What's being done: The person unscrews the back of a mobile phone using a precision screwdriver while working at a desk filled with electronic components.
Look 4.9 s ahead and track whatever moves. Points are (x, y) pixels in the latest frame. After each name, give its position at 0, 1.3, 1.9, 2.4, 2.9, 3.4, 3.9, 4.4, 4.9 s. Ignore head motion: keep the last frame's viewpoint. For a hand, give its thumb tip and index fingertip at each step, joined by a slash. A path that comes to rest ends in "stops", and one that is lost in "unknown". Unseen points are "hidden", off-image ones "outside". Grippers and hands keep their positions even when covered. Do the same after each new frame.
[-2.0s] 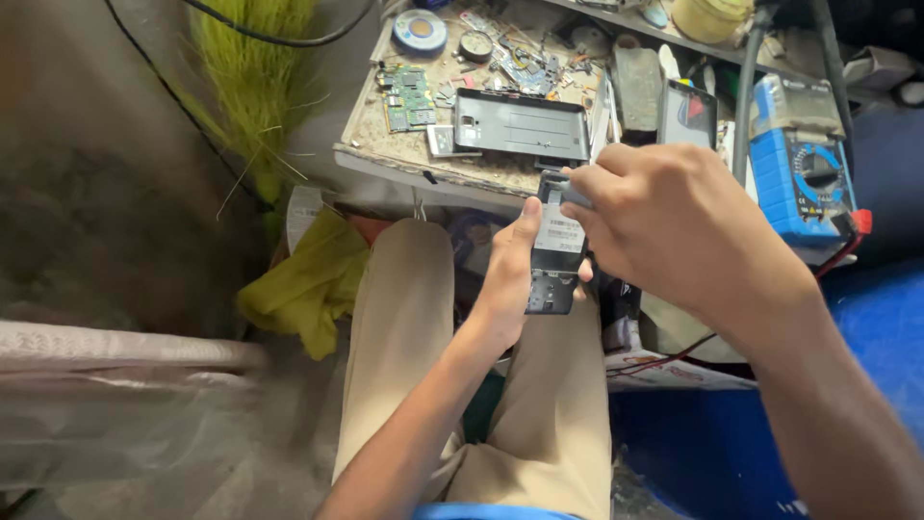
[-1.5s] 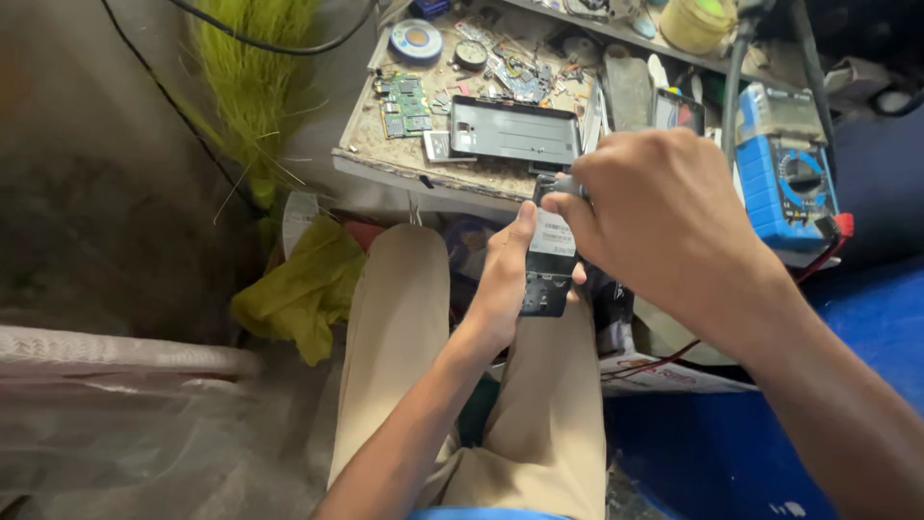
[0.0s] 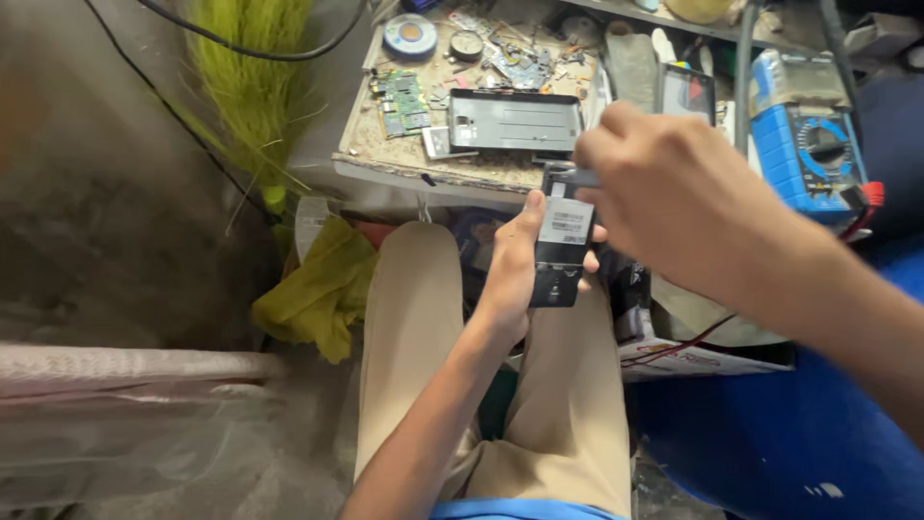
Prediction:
black phone with back cover removed: (563, 237) (562, 240) (563, 244) (560, 245) (565, 243) (466, 217) (428, 169) (434, 162) (463, 167)
silver-blue precision screwdriver: (582, 178) hidden (605, 190) (596, 191) (728, 110) (649, 139) (612, 142) (606, 143) (664, 148)
left hand: (531, 192)/(586, 207) (535, 200)/(583, 227) (533, 201)/(583, 222) (530, 202)/(576, 229) (527, 205)/(587, 219) (399, 215)/(481, 171) (376, 200)/(427, 129) (378, 185)/(441, 127) (395, 155)/(464, 112)
right hand: (591, 201)/(602, 175) (578, 174)/(615, 201) (591, 203)/(596, 183) (584, 199)/(595, 191) (700, 122)/(733, 110) (632, 127)/(641, 115) (593, 133)/(600, 134) (589, 130)/(596, 134) (657, 137)/(654, 137)

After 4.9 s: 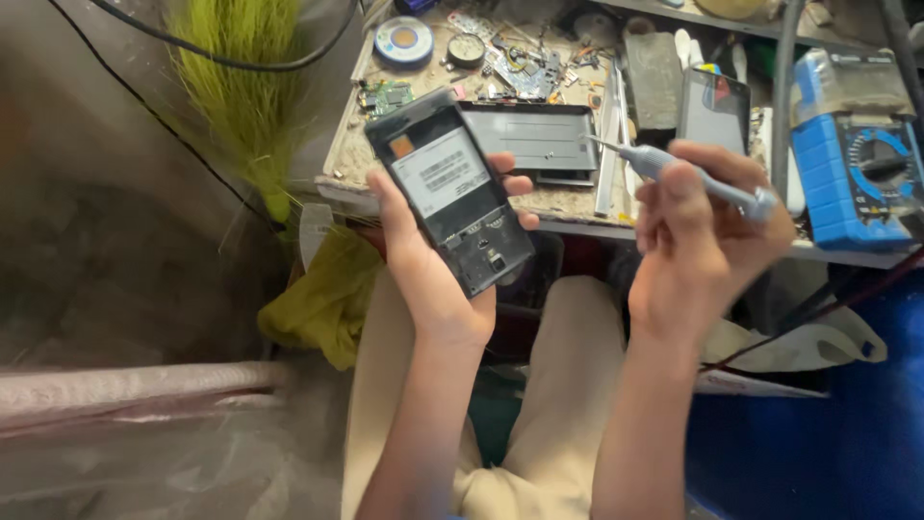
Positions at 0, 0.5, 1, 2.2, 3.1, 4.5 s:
black phone with back cover removed: (449, 191) (437, 206) (423, 207) (426, 206) (426, 201) (468, 191)
silver-blue precision screwdriver: (681, 173) (624, 280) (550, 308) (548, 306) (555, 319) (570, 321)
left hand: (371, 181)/(452, 129) (359, 190)/(430, 147) (340, 192)/(418, 153) (345, 191)/(419, 152) (352, 190)/(428, 151) (418, 175)/(482, 167)
right hand: (672, 162)/(671, 159) (648, 270)/(628, 274) (559, 304)/(554, 294) (547, 305)/(551, 290) (549, 303)/(552, 305) (561, 292)/(568, 292)

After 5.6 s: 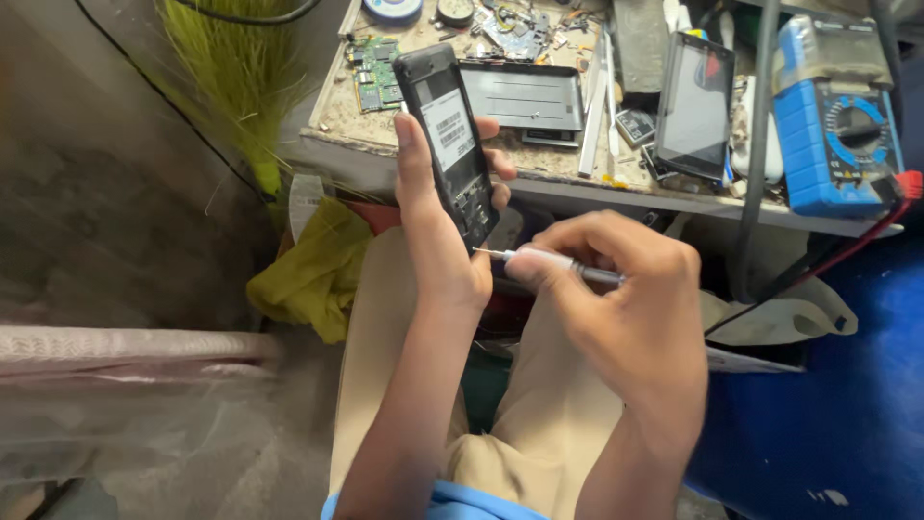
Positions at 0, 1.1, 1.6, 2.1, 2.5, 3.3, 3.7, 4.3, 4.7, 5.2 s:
black phone with back cover removed: (449, 143) (444, 151) (446, 154) (453, 160) (457, 135) (448, 149) (451, 158) (457, 146) (458, 153) (461, 162)
silver-blue precision screwdriver: (552, 264) (540, 278) (540, 280) (551, 278) (567, 233) (549, 258) (554, 264) (549, 251) (547, 276) (554, 288)
left hand: (395, 126)/(478, 128) (383, 131)/(462, 119) (386, 131)/(468, 125) (395, 138)/(474, 132) (392, 107)/(460, 95) (377, 117)/(463, 106) (384, 128)/(466, 113) (387, 111)/(470, 105) (391, 123)/(471, 119) (400, 137)/(483, 132)
right hand: (528, 262)/(541, 243) (513, 292)/(514, 248) (507, 290)/(516, 246) (536, 259)/(540, 235) (518, 223)/(529, 205) (535, 259)/(542, 208) (528, 250)/(547, 203) (515, 251)/(525, 211) (507, 270)/(518, 229) (522, 289)/(536, 251)

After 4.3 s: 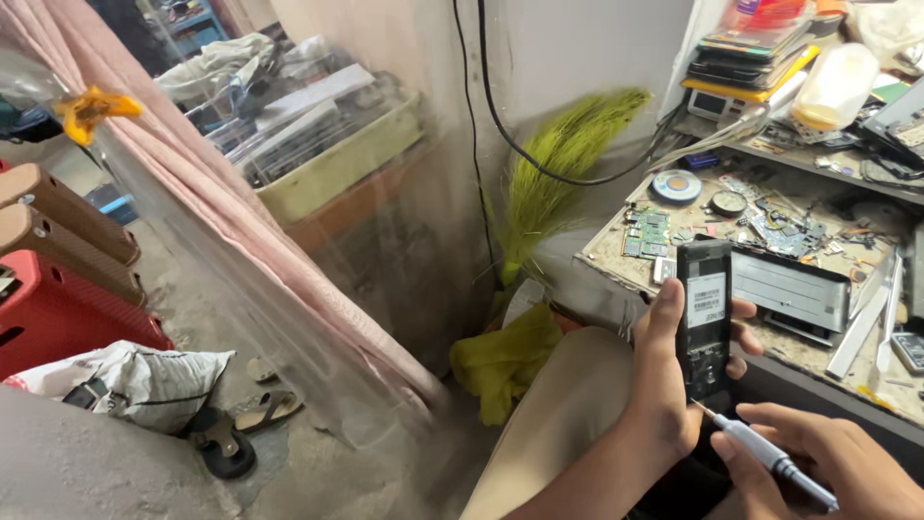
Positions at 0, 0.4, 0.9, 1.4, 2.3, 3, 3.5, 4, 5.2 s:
black phone with back cover removed: (705, 318) (703, 323) (703, 330) (696, 322) (702, 325) (704, 324) (718, 318) (713, 319) (723, 341)
silver-blue precision screwdriver: (765, 454) (758, 459) (764, 465) (762, 456) (757, 459) (754, 456) hidden hidden (791, 480)
left hand: (661, 277)/(725, 294) (659, 286)/(723, 304) (661, 296)/(730, 316) (652, 287)/(719, 299) (659, 288)/(727, 303) (663, 289)/(725, 303) (674, 277)/(735, 285) (668, 280)/(737, 296) (681, 302)/(752, 325)
right hand: (724, 434)/(748, 403) (716, 433)/(740, 403) (730, 450)/(755, 425) (723, 429)/(751, 417) stops

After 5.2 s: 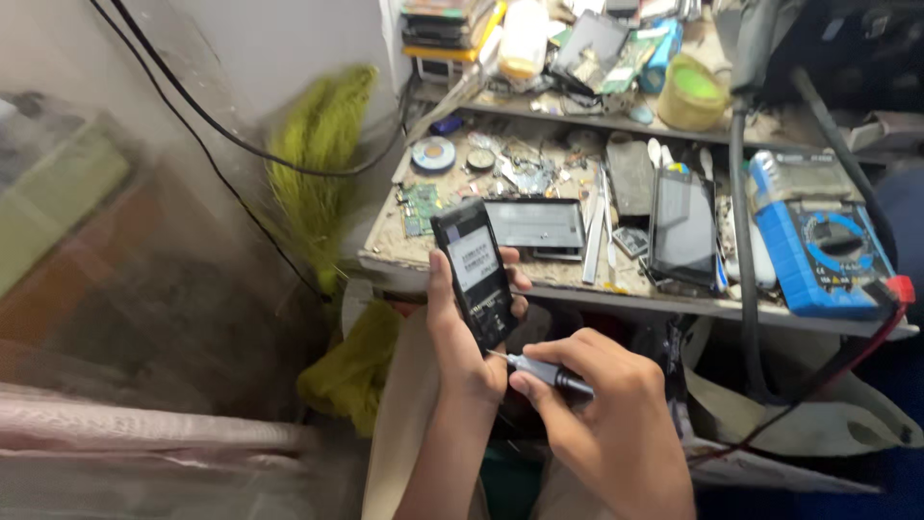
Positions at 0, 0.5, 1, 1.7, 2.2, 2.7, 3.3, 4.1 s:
silver-blue precision screwdriver: (544, 373) (544, 373) (544, 370) (612, 259) (599, 226) (595, 219) (601, 220) (615, 220)
left hand: (428, 253)/(493, 249) (424, 258)/(491, 257) (439, 257)/(502, 257) (417, 252)/(482, 234) stops
right hand: (522, 378)/(532, 349) (518, 361)/(532, 359) (519, 347)/(526, 338) (594, 265)/(605, 246) (585, 219)/(591, 217) (587, 204)/(591, 210) (594, 205)/(596, 212) (608, 210)/(609, 211)

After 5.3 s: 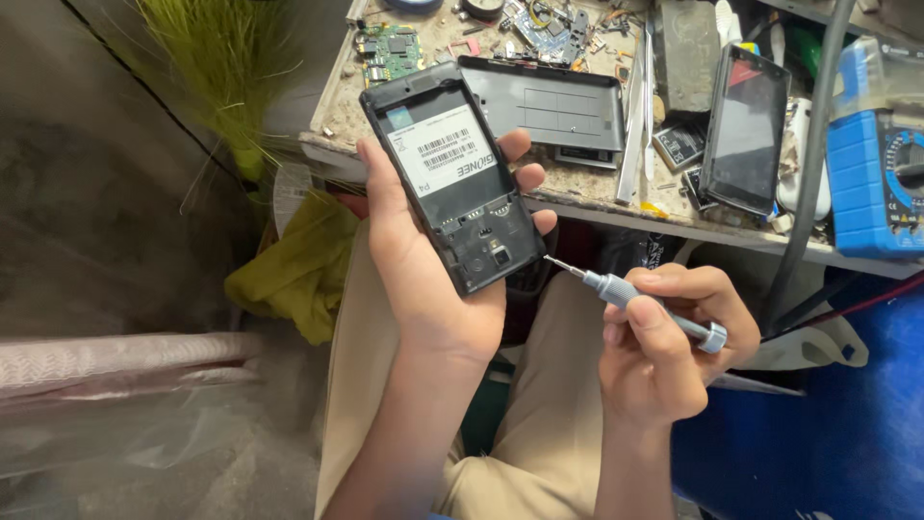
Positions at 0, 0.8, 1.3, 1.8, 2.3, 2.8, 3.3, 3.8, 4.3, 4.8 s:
silver-blue precision screwdriver: (637, 300) (628, 301) (628, 302) (628, 300) (626, 299) (618, 301) (620, 307) (618, 305) (620, 303) (615, 293)
left hand: (357, 154)/(459, 112) (359, 154)/(460, 115) (356, 154)/(458, 115) (358, 155)/(459, 115) (360, 155)/(458, 117) (361, 150)/(464, 120) (397, 155)/(496, 134) (391, 154)/(489, 134) stops
right hand: (650, 303)/(643, 291) (633, 302)/(637, 292) (631, 301)/(636, 290) (634, 295)/(634, 291) (635, 292)/(630, 291) (617, 282)/(620, 285) (604, 286)/(615, 275) (588, 311)/(610, 284) (594, 288)/(613, 279) (584, 277)/(609, 265)

